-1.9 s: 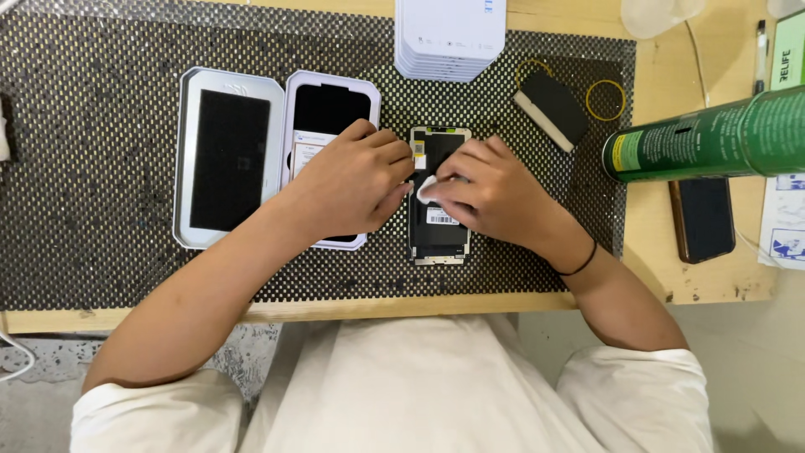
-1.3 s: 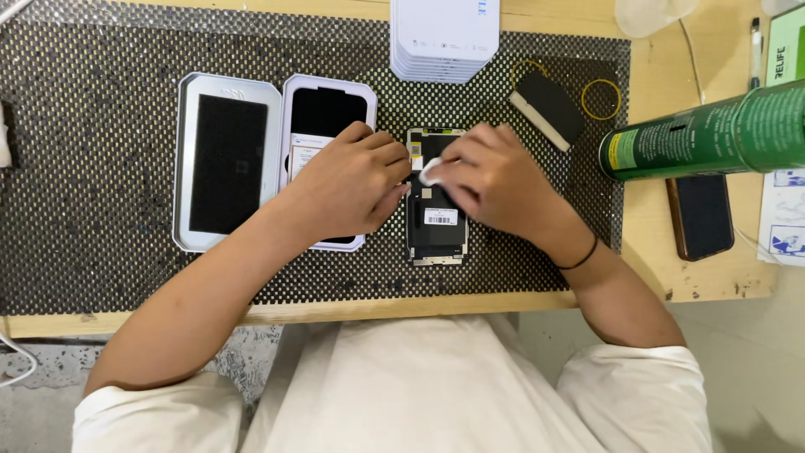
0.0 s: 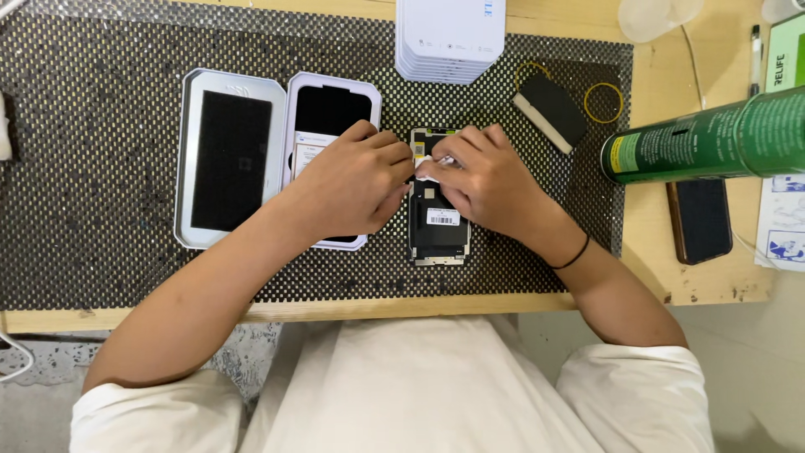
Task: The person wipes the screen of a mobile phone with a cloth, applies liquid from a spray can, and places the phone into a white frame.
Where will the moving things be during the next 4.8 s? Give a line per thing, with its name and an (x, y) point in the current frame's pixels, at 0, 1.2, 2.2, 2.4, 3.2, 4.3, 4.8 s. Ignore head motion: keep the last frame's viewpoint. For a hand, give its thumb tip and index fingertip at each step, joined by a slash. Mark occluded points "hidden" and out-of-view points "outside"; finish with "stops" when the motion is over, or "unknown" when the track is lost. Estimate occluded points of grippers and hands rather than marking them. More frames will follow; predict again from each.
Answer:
small white cloth: (434, 166) (438, 165) (439, 155) (430, 162) (446, 156) (526, 122) (527, 122)
left hand: (403, 191)/(401, 177) (402, 192)/(402, 179) (402, 190)/(402, 177) (402, 191)/(401, 178) (403, 191)/(404, 178) (397, 197)/(394, 184) (401, 210)/(404, 190)
right hand: (440, 170)/(427, 170) (448, 170)/(434, 173) (451, 164)/(435, 167) (443, 172)/(427, 178) (455, 163)/(440, 168) (468, 155)/(476, 123) (462, 160)/(471, 124)

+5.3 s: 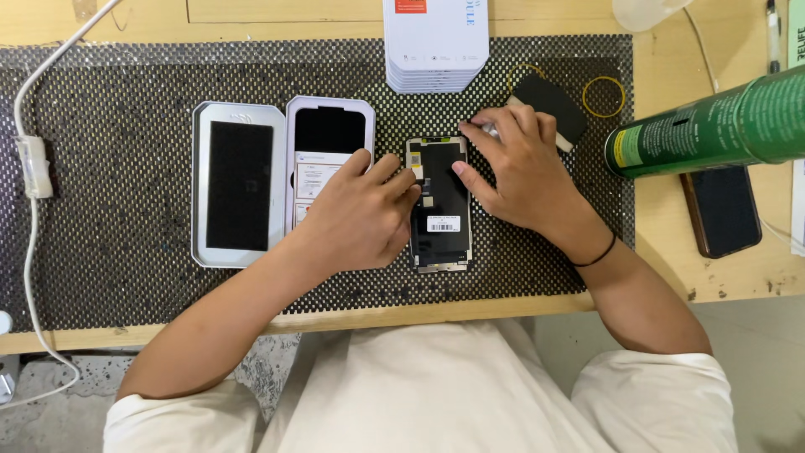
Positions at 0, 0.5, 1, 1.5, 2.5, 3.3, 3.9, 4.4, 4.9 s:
black phone screen panel: (440, 204) (439, 204) (439, 204) (439, 204) (457, 211) (467, 243) (496, 223) (513, 211) (459, 192)
small white cloth: (491, 130) (492, 130) (493, 128) (508, 131) stops
white frame tray with black insert: (330, 177) (330, 177) (330, 177) (330, 177) (330, 177) (330, 177) (331, 178) (381, 189) (409, 194)
left hand: (402, 220)/(408, 196) (399, 214)/(405, 196) (407, 217)/(411, 194) (408, 202)/(391, 200) (432, 203)/(432, 182) (441, 217)/(453, 201) (408, 171)/(382, 177) (429, 211)/(400, 218) (380, 148)/(382, 157)
right hand: (457, 165)/(464, 131) (456, 164)/(463, 130) (460, 155)/(469, 136) (464, 149)/(468, 139) (502, 140)/(495, 146) (539, 227)/(467, 123) (534, 243)/(460, 146) (546, 177)/(467, 126) (476, 156)/(441, 103)

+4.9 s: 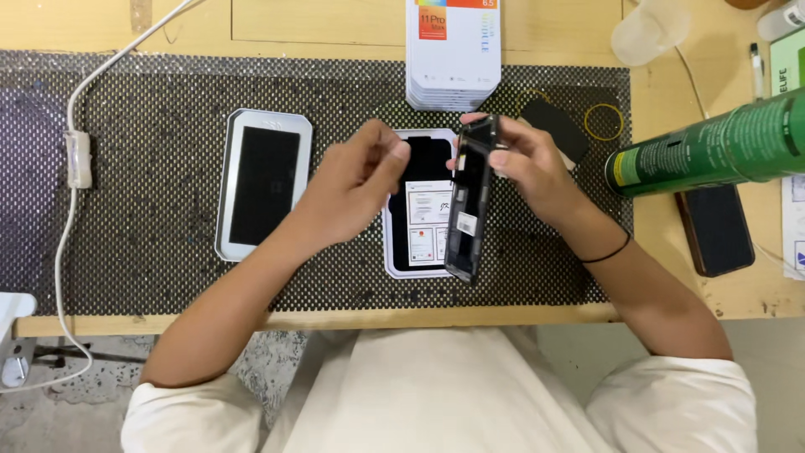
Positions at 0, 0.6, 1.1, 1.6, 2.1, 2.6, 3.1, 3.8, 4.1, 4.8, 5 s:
black phone screen panel: (470, 199) (458, 194) (473, 209) (463, 205) (437, 203) (432, 202) (422, 204) stops
small white cloth: (522, 131) (522, 131) (522, 131) (522, 131) (522, 131) (522, 131) (522, 131) (539, 128) (540, 138) outside outside
left hand: (402, 154)/(402, 163) (400, 182)/(407, 154) (449, 188)/(450, 168) (440, 179)/(441, 160) (423, 166)/(423, 156) (418, 184)/(410, 156) (393, 191)/(392, 163) (401, 228)/(390, 153) (403, 175)/(387, 130) (418, 174)/(397, 131) (417, 175)/(397, 133)
right hand: (488, 165)/(457, 118) (470, 161)/(437, 113) (509, 192)/(446, 128) (491, 179)/(443, 119) (433, 163)/(432, 137) (422, 164)/(436, 132) (471, 132)/(449, 133) (498, 135)/(496, 110) (508, 173)/(528, 121) outside outside

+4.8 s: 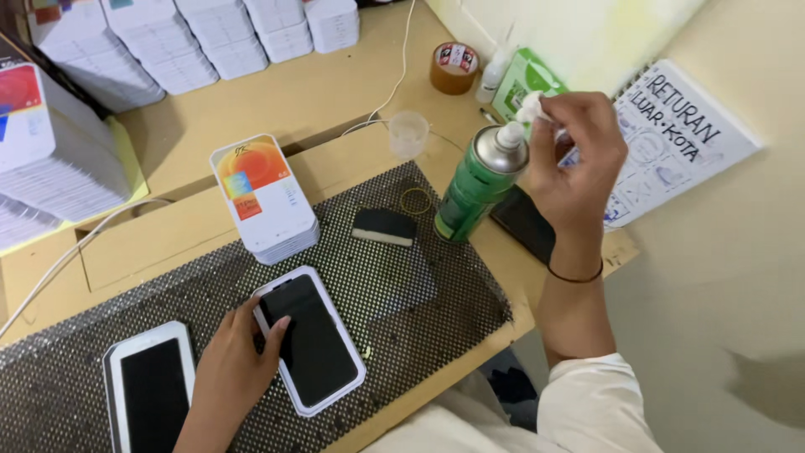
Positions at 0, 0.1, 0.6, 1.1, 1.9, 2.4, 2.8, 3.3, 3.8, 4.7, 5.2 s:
small white cloth: (533, 109) (515, 119) (510, 129) (436, 208) (298, 361) (312, 374) (312, 351) (304, 380) (273, 325) (295, 291) (305, 314)
left hand: (285, 323)/(257, 297) (286, 324)/(259, 298) (284, 324)/(257, 299) (240, 353)/(243, 298) (304, 413)/(248, 297) (298, 412)/(250, 297) (299, 412)/(250, 296) (287, 396)/(246, 294) (281, 406)/(244, 301) stops
right hand: (534, 119)/(533, 114) (526, 119)/(519, 115) (504, 127)/(501, 130) (397, 252)/(410, 240) (303, 363)/(300, 365) (309, 375)/(300, 386) (320, 353)/(312, 367) (293, 366)/(294, 373) (267, 336)/(274, 329) (286, 299)/(295, 296) (307, 319)/(312, 322)

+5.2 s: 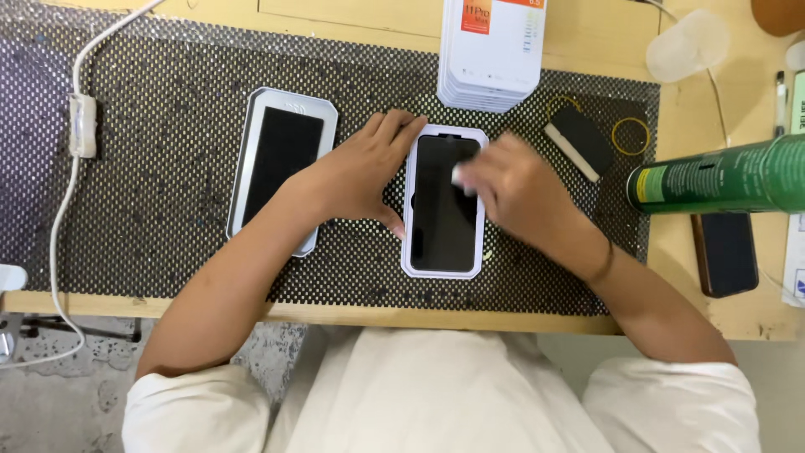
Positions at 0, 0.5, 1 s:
small white cloth: (460, 176) (436, 258) (464, 255)
left hand: (398, 244)/(421, 121) (397, 245)/(421, 122) (399, 227)/(411, 115)
right hand: (467, 184)/(468, 190) (442, 260)/(440, 258) (470, 259)/(467, 257)

